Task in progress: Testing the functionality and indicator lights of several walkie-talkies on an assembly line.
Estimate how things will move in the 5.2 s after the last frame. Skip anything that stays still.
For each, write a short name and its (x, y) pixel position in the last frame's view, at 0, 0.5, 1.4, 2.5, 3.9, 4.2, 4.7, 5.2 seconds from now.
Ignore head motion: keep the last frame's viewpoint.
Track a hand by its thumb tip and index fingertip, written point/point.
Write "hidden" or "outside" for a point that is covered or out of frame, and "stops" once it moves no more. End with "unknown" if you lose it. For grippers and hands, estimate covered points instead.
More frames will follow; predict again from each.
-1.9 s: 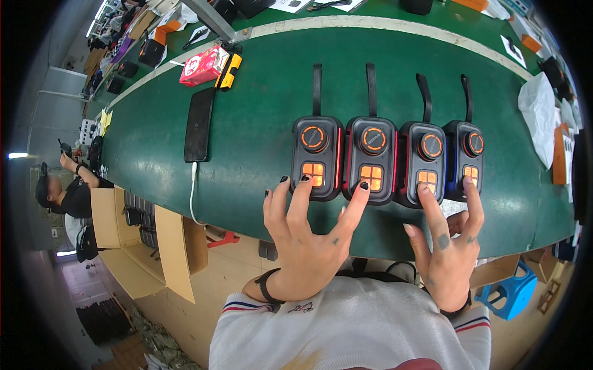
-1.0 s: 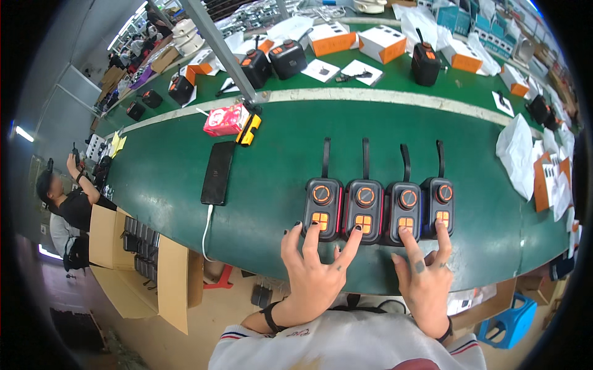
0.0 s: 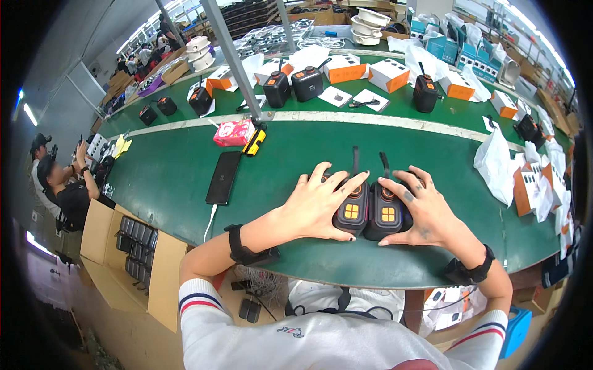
black walkie-talkie with orange buttons: (324, 199) (355, 101) (416, 96) stops
black walkie-talkie with orange buttons: (352, 205) (376, 104) (447, 107) stops
black walkie-talkie with orange buttons: (386, 208) (402, 106) (446, 105) stops
black walkie-talkie with orange buttons: (414, 202) (420, 105) (450, 114) stops
black walkie-talkie with orange buttons: (276, 89) (276, 89) (292, 88) (302, 145) (343, 215) stops
black walkie-talkie with orange buttons: (307, 84) (307, 84) (316, 81) (330, 132) (376, 209) stops
black walkie-talkie with orange buttons: (200, 101) (200, 101) (200, 101) (220, 97) (304, 213) stops
left hand: (346, 234)/(362, 176) (374, 123)/(377, 83) (298, 89)/(296, 71) (219, 98)/(208, 86) (319, 251)/(307, 232) (307, 252)/(299, 236) (312, 256)/(302, 236) (309, 255)/(308, 237)
right hand: (386, 240)/(383, 182) (406, 127)/(401, 87) (314, 93)/(316, 73) (320, 186)/(300, 151) (359, 266)/(365, 234) (334, 269)/(355, 232) (330, 274)/(353, 239) (325, 271)/(345, 241)

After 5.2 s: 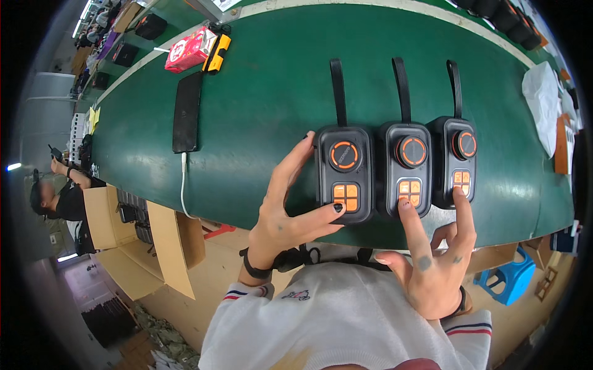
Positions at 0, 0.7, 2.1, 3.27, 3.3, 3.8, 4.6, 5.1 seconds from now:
left hand: (342, 218)/(342, 202) (348, 220)/(350, 210) (346, 216)/(344, 206) (340, 216)/(338, 203) (339, 218)/(338, 205) (350, 226)/(352, 199) (338, 232)/(349, 212) (333, 235)/(342, 215)
right hand: (371, 255)/(399, 207) (389, 232)/(401, 202) (388, 230)/(398, 198) (388, 230)/(401, 203) (386, 234)/(401, 204) (379, 230)/(410, 191) (428, 221)/(461, 182) (432, 229)/(468, 189)

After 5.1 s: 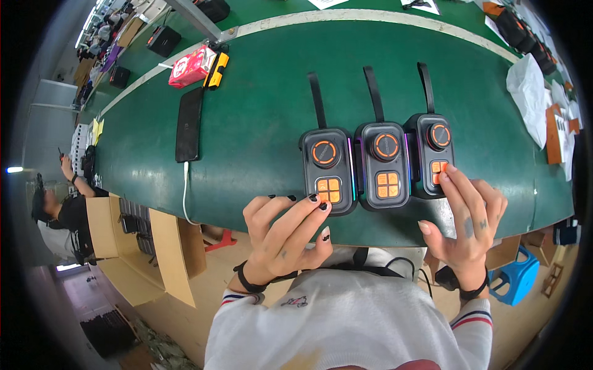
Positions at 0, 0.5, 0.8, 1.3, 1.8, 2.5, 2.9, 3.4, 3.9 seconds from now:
left hand: (319, 229)/(325, 208) (327, 227)/(343, 209) (347, 234)/(373, 210) (349, 230)/(370, 215) (357, 221)/(369, 212) (352, 216)/(366, 207) (347, 214)/(364, 208) (350, 216)/(360, 209) (342, 214)/(360, 216)
right hand: (417, 219)/(448, 176) (407, 225)/(430, 184) (373, 243)/(385, 197) (373, 230)/(387, 192) (387, 218)/(394, 189) (386, 220)/(390, 190) (376, 230)/(384, 196) (374, 227)/(380, 197) (380, 223)/(383, 192)

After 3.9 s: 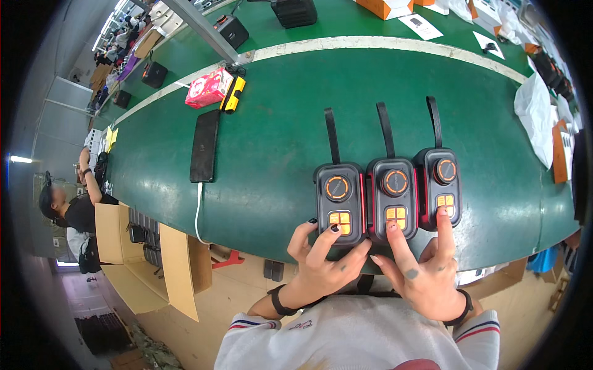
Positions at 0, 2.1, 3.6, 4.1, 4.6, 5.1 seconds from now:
black walkie-talkie with orange buttons: (393, 199) (399, 179) (341, 64) (325, 65) outside (284, 3)
black walkie-talkie with orange buttons: (438, 188) (438, 172) outside stops
black walkie-talkie with orange buttons: (340, 203) (353, 176) (242, 23) (228, 20) stops
black walkie-talkie with orange buttons: (231, 33) (231, 33) (231, 33) outside (253, 74) (269, 115)
black walkie-talkie with orange buttons: (294, 11) (294, 11) (294, 11) (294, 11) (294, 11) outside
left hand: (350, 243)/(367, 245) (375, 212)/(387, 133) (261, 24)/(254, 8) (301, 24)/outside (282, 91)/(272, 64) (305, 148)/(288, 88)
right hand: (386, 252)/(390, 224) (408, 217)/(404, 135) (358, 128)/(349, 97) (341, 122)/(338, 92) (313, 21)/(315, 3) (375, 15)/outside

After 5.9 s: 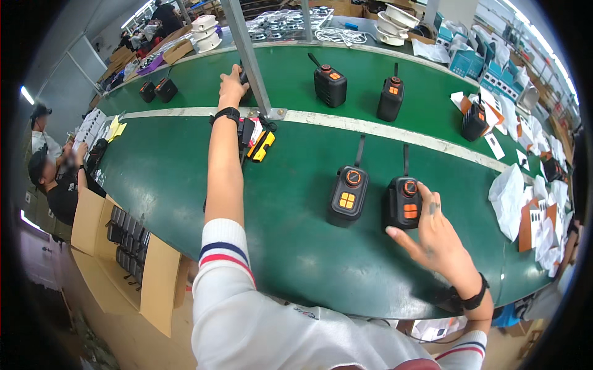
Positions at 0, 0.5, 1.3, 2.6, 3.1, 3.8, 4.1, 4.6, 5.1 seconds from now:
black walkie-talkie with orange buttons: (404, 203) (381, 207) (391, 230) (443, 242) stops
black walkie-talkie with orange buttons: (243, 84) (237, 140) (321, 218) (378, 237) stops
left hand: (248, 84)/(240, 70) (243, 154)/(224, 134) (330, 259)/(334, 215) (370, 277)/(388, 262) (375, 275)/(404, 260) stops
right hand: (393, 232)/(419, 186) (377, 234)/(390, 172) (384, 254)/(382, 196) (405, 281)/(412, 251) (399, 280)/(406, 256) (392, 287)/(407, 255) stops

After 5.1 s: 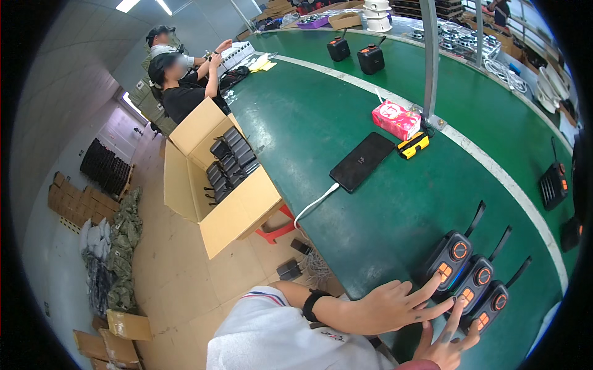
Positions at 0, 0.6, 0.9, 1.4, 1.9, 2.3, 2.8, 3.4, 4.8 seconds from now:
left hand: (421, 303)/(452, 299) (419, 304)/(450, 295) (417, 303)/(450, 298) (415, 297)/(451, 297) (416, 292)/(445, 269) (407, 293)/(440, 273) (426, 309)/(465, 294) (422, 313)/(460, 302) (405, 306)/(439, 290)
right hand: (424, 321)/(458, 299) (430, 319)/(457, 298) (429, 320)/(457, 301) (434, 323)/(459, 300) (451, 327)/(487, 314) (448, 328)/(484, 318) (459, 339)/(482, 326) (460, 342)/(480, 332) (426, 321)/(460, 299)

